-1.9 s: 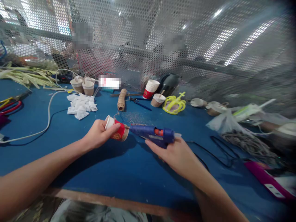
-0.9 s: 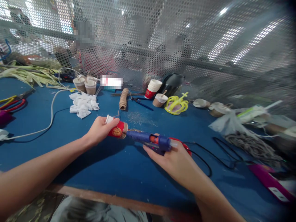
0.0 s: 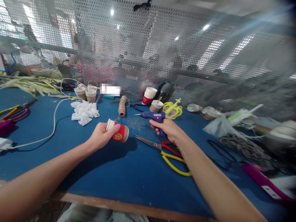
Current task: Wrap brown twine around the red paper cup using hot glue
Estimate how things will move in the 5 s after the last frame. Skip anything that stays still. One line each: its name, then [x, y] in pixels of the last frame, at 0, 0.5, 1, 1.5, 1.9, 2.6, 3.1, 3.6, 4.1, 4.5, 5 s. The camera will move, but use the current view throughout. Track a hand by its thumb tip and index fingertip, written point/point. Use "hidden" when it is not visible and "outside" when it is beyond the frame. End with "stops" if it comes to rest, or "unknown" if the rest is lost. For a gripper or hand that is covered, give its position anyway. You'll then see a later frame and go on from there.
red paper cup: [118, 132] [120, 134] [122, 139] [122, 142] [123, 141] [121, 134] [119, 134] [122, 136] stops
blue hot glue gun: [155, 118] [150, 122] hidden hidden hidden hidden hidden [154, 126] stops
brown twine strand: [118, 120] [118, 120] [128, 127] [134, 129] [133, 128] [127, 118] [130, 122] [131, 129] [130, 126] [133, 124] [130, 126]
left hand: [120, 126]/[116, 135] [122, 128]/[116, 138] [127, 132]/[120, 142] [128, 134]/[123, 140] [126, 135]/[122, 142] [124, 129]/[122, 136] [123, 125]/[121, 132] [126, 131]/[125, 137] [126, 130]/[126, 134] [127, 134]/[126, 137] [128, 134]/[127, 136]
right hand: [148, 121]/[152, 126] [146, 120]/[154, 127] [127, 120]/[126, 122] [133, 118]/[132, 121] [130, 121]/[130, 123] [132, 118]/[134, 113] [138, 124]/[136, 129] [130, 137]/[133, 141] [131, 138]/[134, 137] [143, 123]/[136, 128] [129, 139]/[129, 137]

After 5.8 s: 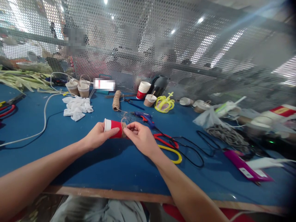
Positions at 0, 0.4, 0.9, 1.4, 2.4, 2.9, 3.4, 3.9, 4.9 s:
red paper cup: [115, 129] [115, 130] [113, 128] [114, 129] [116, 136] [115, 132] [113, 129] stops
blue hot glue gun: [146, 118] [146, 118] [146, 118] [146, 118] [146, 118] [147, 115] [148, 119] [143, 132] [145, 131]
brown twine strand: [123, 121] [125, 123] [121, 118] [123, 119] [109, 112] stops
left hand: [121, 129]/[123, 131] [121, 132]/[122, 134] [118, 121]/[119, 124] [120, 125]/[120, 127] [120, 125]/[113, 137] [118, 124]/[112, 136] [115, 120]/[108, 132] [114, 121]/[106, 132] [114, 123]/[103, 133]
right hand: [124, 129]/[126, 130] [124, 130]/[127, 133] [122, 132]/[123, 130] [125, 126]/[125, 126] [149, 103]/[142, 100] [144, 115]/[145, 114] [139, 128]/[138, 130] [137, 139]/[143, 145] [139, 137]/[140, 142]

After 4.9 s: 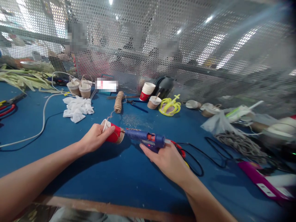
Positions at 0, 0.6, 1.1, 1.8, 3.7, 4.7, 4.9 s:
blue hot glue gun: [149, 139] [150, 142] [151, 140] [154, 139] [150, 146] [157, 141] [157, 140]
right hand: [142, 144]/[143, 149] [143, 145]/[141, 148] [144, 145]/[142, 148] [145, 144]/[145, 150] [144, 148]/[137, 148] [148, 146]/[146, 148] [147, 145]/[148, 148]

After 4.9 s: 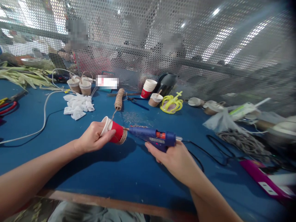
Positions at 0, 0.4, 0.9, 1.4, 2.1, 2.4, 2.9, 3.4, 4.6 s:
red paper cup: [115, 131] [116, 133] [117, 134] [115, 130] [116, 133] [118, 137] [115, 134] [115, 136] [116, 137]
blue hot glue gun: [156, 137] [156, 135] [157, 136] [159, 133] [149, 117] [150, 119] stops
brown twine strand: [113, 115] [113, 115] [113, 115] [113, 115] [113, 115] [114, 116] [127, 121] [129, 124] [128, 124]
left hand: [114, 131]/[104, 142] [114, 133]/[102, 144] [114, 134]/[101, 145] [114, 128]/[103, 139] [115, 126]/[106, 139] [118, 132]/[104, 142] [120, 125]/[111, 139] [120, 124]/[115, 137] [119, 128]/[112, 142]
right hand: [147, 142]/[148, 145] [147, 142]/[151, 149] [147, 142]/[155, 152] [148, 140]/[151, 146] [145, 116]/[149, 121] [114, 119]/[112, 131] [126, 111]/[124, 112] [130, 112]/[130, 114] [126, 116]/[126, 119]

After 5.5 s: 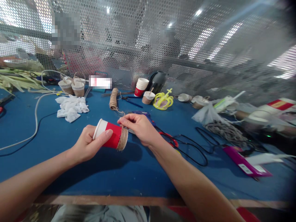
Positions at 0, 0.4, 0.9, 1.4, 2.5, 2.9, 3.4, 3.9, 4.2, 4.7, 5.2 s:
red paper cup: [111, 135] [111, 136] [106, 126] [108, 127] [112, 130] [114, 133] [109, 129] [108, 124] stops
blue hot glue gun: [145, 115] [145, 115] [145, 115] [145, 115] [145, 115] [145, 115] [142, 113] [144, 110] [145, 119] [138, 128] [137, 129]
brown twine strand: [121, 118] [121, 118] [111, 114] [111, 115] [115, 116] [112, 117] [107, 111] stops
left hand: [111, 131]/[97, 147] [111, 132]/[97, 148] [108, 114]/[110, 126] [108, 119]/[108, 133] [117, 120]/[118, 125] [121, 129]/[118, 133] [116, 126]/[113, 130] [114, 119]/[111, 124] [112, 122]/[108, 127] [113, 121]/[113, 125] [113, 120]/[114, 124]
right hand: [117, 119]/[118, 123] [115, 121]/[117, 125] [117, 126]/[117, 126] [118, 131]/[119, 131] [128, 125]/[126, 125] [118, 126]/[115, 125] [141, 113]/[143, 114] [143, 118]/[144, 114] [137, 126]/[136, 128] [132, 133]/[135, 137] [134, 133]/[131, 134]

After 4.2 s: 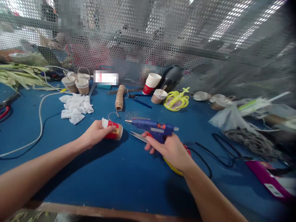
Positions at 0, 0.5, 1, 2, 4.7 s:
blue hot glue gun: [155, 129] [147, 139] [145, 142] [143, 142] [153, 139]
left hand: [117, 127]/[112, 132] [118, 127]/[118, 131] [118, 125]/[119, 129] [118, 125]/[119, 128] unknown
right hand: [145, 135]/[143, 136] [139, 143]/[142, 147] [141, 143]/[138, 144] [141, 144]/[140, 146] [145, 142]/[150, 153]

